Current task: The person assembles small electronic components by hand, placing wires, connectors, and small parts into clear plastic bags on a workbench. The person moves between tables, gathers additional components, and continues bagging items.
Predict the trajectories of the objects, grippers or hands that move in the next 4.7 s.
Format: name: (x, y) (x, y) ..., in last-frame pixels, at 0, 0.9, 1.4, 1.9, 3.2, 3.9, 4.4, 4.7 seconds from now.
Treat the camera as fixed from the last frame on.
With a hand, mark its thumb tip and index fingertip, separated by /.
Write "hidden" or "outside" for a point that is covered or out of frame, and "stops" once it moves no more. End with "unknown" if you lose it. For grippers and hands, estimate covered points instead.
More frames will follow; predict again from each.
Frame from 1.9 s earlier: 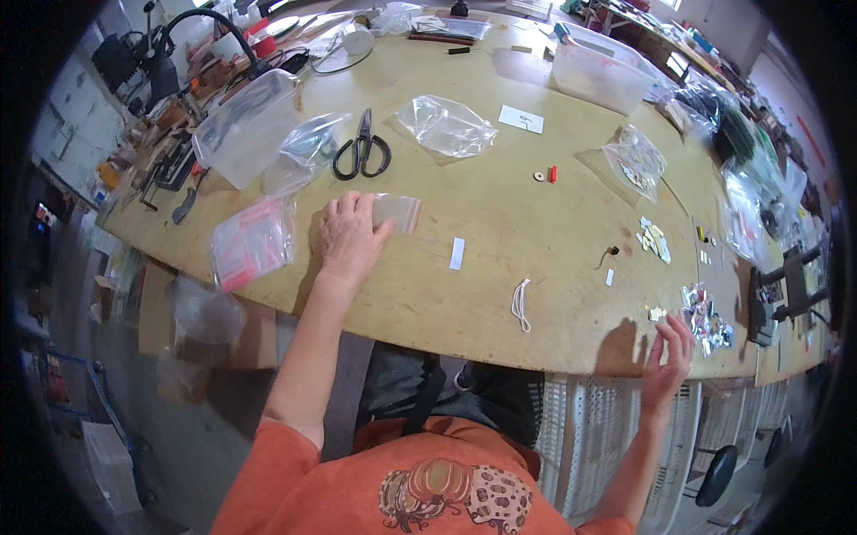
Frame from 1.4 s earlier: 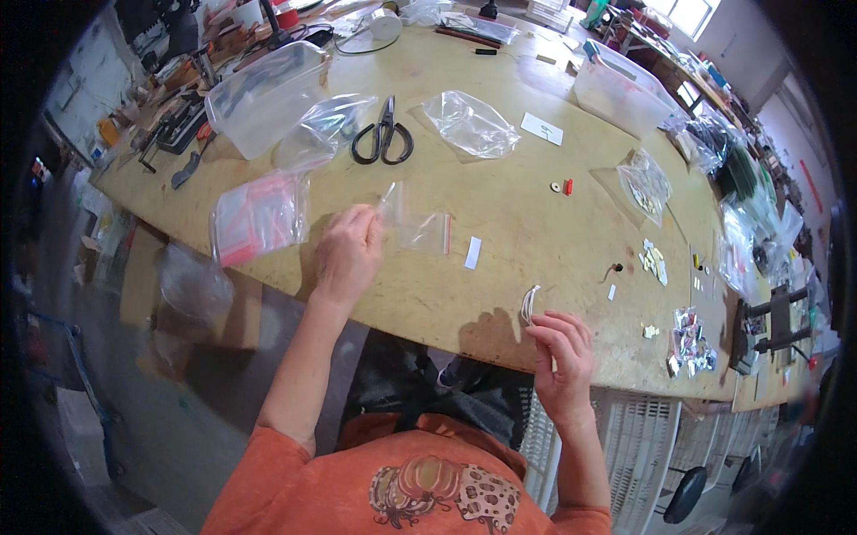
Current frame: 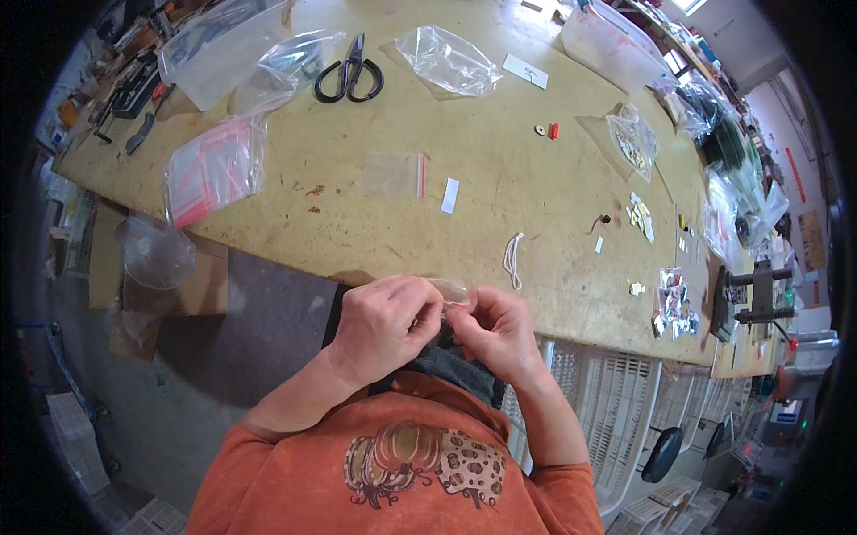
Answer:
small clear zip bag: (449, 294) (410, 262) (431, 278) (449, 297) (463, 295) (479, 297) (482, 272) (482, 269)
white rectangular strip: (450, 195) (453, 204) (433, 272) (445, 300) (451, 297) hidden hidden hidden
looped white cord: (513, 259) (513, 259) (513, 259) (513, 259) (487, 263) hidden hidden hidden
small red cylinder: (553, 131) (553, 131) (553, 131) (553, 131) (553, 131) (553, 131) (554, 132) (548, 152)
left hand: (430, 303)/(430, 298) (402, 288)/(397, 282) (420, 297)/(417, 294) (430, 311)/(432, 306) (442, 319)/(442, 311) (462, 321)/(471, 313) (462, 290)/(465, 286) (462, 291)/(468, 284)
right hand: (448, 310)/(457, 324) (460, 196)/(465, 187) (447, 275)/(452, 262) (461, 313)/(458, 296) (499, 274)/(502, 274) (489, 324)/(488, 304) (548, 141)/(554, 126) (537, 145)/(540, 137)

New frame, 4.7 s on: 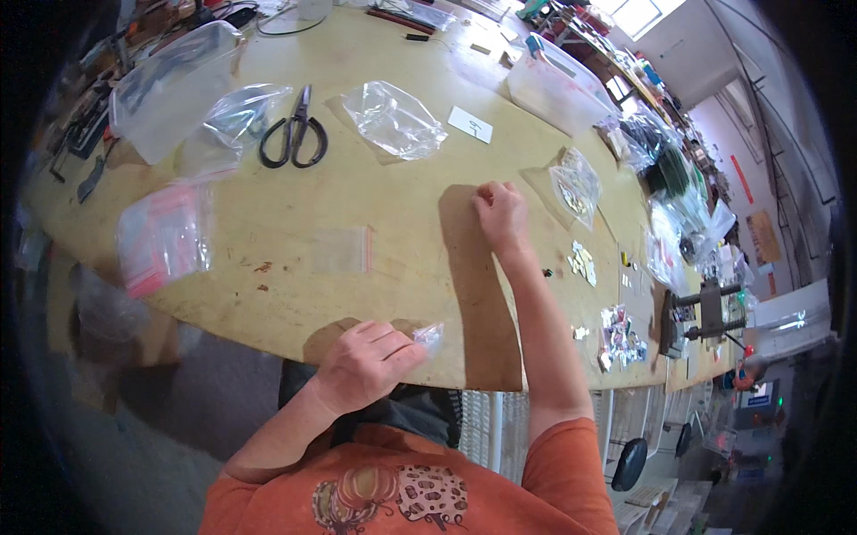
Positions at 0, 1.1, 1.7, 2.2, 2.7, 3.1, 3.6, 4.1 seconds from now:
small clear zip bag: (427, 338) (442, 358) (441, 348) (441, 344) (445, 352) (443, 358) (447, 379) (445, 369)
small red cylinder: (490, 210) (447, 370) (444, 359) (444, 354) (445, 361) (444, 365) hidden hidden
black component with wire: (546, 273) (546, 273) (546, 273) (441, 273) (474, 357) (453, 358) hidden hidden
left hand: (410, 359)/(415, 354) (429, 379)/(432, 376) (430, 369)/(432, 365) (428, 360)/(429, 356) (429, 373)/(434, 367) (433, 380)/(436, 376) (436, 394)/(437, 394) (430, 374)/(433, 372)
right hand: (477, 200)/(481, 191) (522, 310)/(518, 295) (530, 286)/(529, 276) (450, 284)/(447, 270) (480, 369)/(474, 358) (453, 370)/(453, 352) (448, 397)/(438, 374) (570, 266)/(569, 260)

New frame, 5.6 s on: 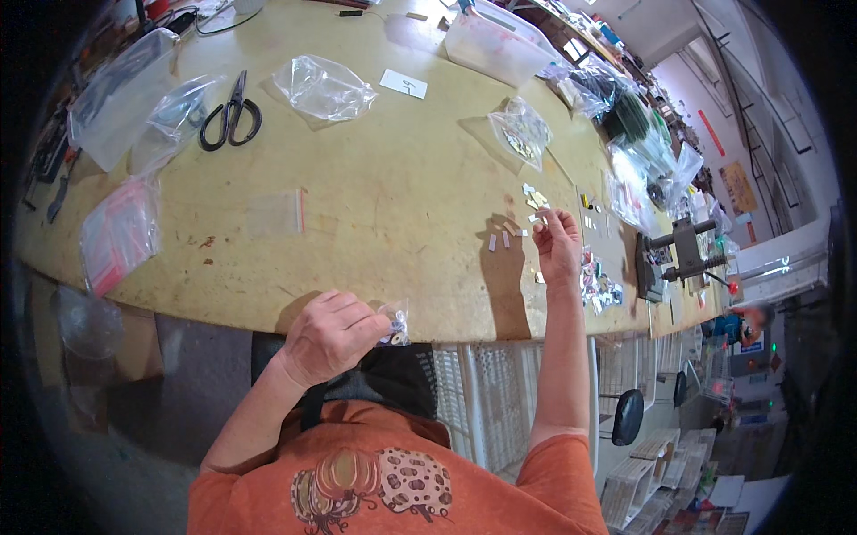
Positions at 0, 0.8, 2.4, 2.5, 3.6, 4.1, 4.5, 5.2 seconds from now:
small clear zip bag: (394, 322) (395, 321) (398, 338) (399, 337) (392, 357) (402, 351) (402, 350) (530, 294)
left hand: (379, 330)/(380, 327) (382, 330)/(380, 326) (386, 346)/(390, 345) (386, 346)/(390, 345) (381, 352)/(380, 345) (375, 333)/(381, 321) (384, 340)/(387, 329) (374, 348)/(372, 348)
right hand: (544, 212)/(543, 213) (483, 239)/(490, 238) (549, 271)/(552, 271) (551, 271)/(553, 271) (413, 353)/(405, 331) (425, 334)/(421, 333) (419, 338)/(415, 339) (536, 313)/(538, 306)

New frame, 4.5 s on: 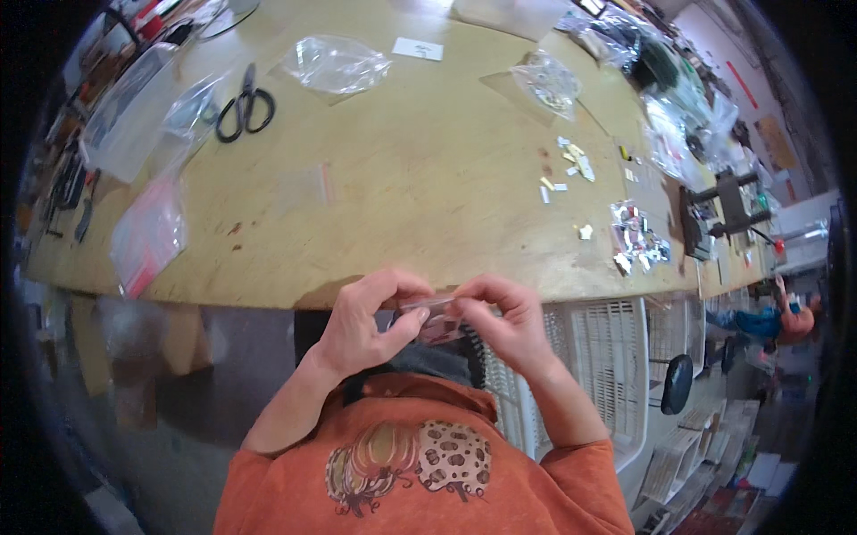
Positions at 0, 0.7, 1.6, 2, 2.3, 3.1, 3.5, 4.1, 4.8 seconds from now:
small clear zip bag: (437, 317) (570, 249) hidden hidden hidden hidden hidden hidden hidden
small clear zip bag: (305, 187) (305, 187) (300, 194) (395, 298) (383, 308) (412, 330) (414, 346) (476, 295) (611, 203)
left hand: (417, 308)/(419, 296) (409, 317)/(406, 318) (285, 199)/(275, 193) (373, 287)/(368, 285) (365, 296)/(360, 292) (399, 352)/(402, 337) (406, 352)/(406, 346) (468, 293)/(471, 291) (600, 216)/(604, 211)
right hand: (455, 303)/(450, 305) (578, 269)/(579, 261) (578, 276)/(578, 265) (417, 296)/(410, 295) (397, 327)/(385, 330) (413, 324)/(408, 334) (416, 339)/(417, 351) (477, 290)/(481, 307) (610, 151)/(610, 150)

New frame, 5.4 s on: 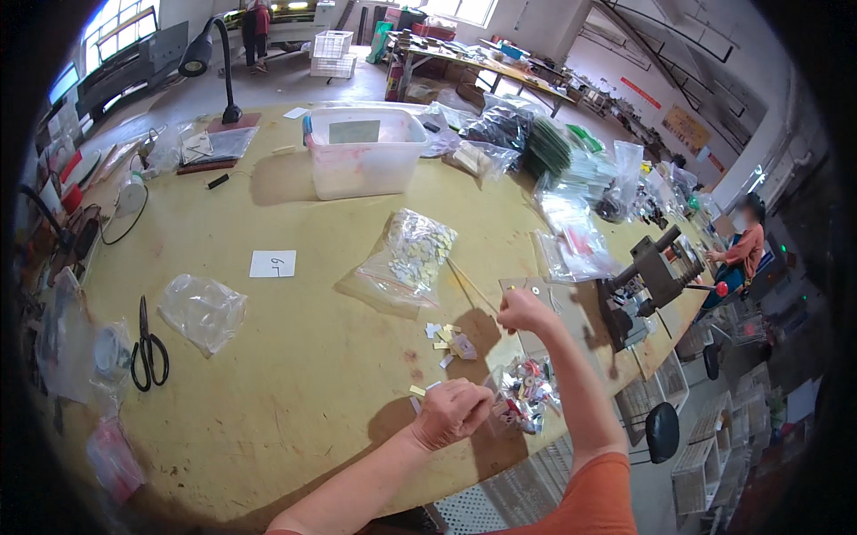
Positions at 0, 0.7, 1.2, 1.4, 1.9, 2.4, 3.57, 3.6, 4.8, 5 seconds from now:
small clear zip bag: (493, 387) (490, 382) (495, 385) (497, 384) (497, 378) (487, 367) (479, 375) (479, 376) stops
thin wooden stick: (473, 286) (506, 197) stops
left hand: (488, 401)/(488, 398) (483, 395)/(483, 397) (490, 399)/(489, 400) (492, 401)/(491, 399) (493, 398)/(493, 395) (484, 386)/(483, 384) (476, 385)/(474, 380) (476, 385)/(474, 380) (477, 393)/(484, 384) (476, 391)/(480, 385)
right hand: (505, 317)/(505, 319) (571, 286)/(569, 284) (554, 295)/(558, 297) (540, 287)/(547, 290) (530, 287)/(537, 285) (519, 294)/(525, 291) (492, 370)/(488, 364) (492, 372)/(488, 365) (502, 387)/(485, 379) (512, 386)/(493, 374)

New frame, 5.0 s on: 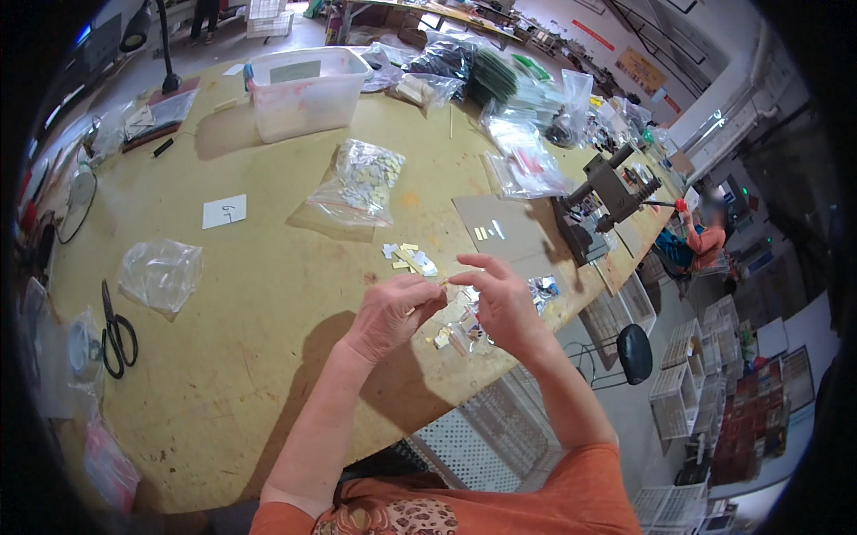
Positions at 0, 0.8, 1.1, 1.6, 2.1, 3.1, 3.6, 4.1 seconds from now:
right hand: (474, 295)/(453, 284) (484, 230)/(499, 233) (477, 239)/(488, 239) (476, 237)/(479, 237) (476, 237)/(476, 234) (445, 306)/(441, 295) (467, 230)/(470, 221) (469, 226)/(475, 223)

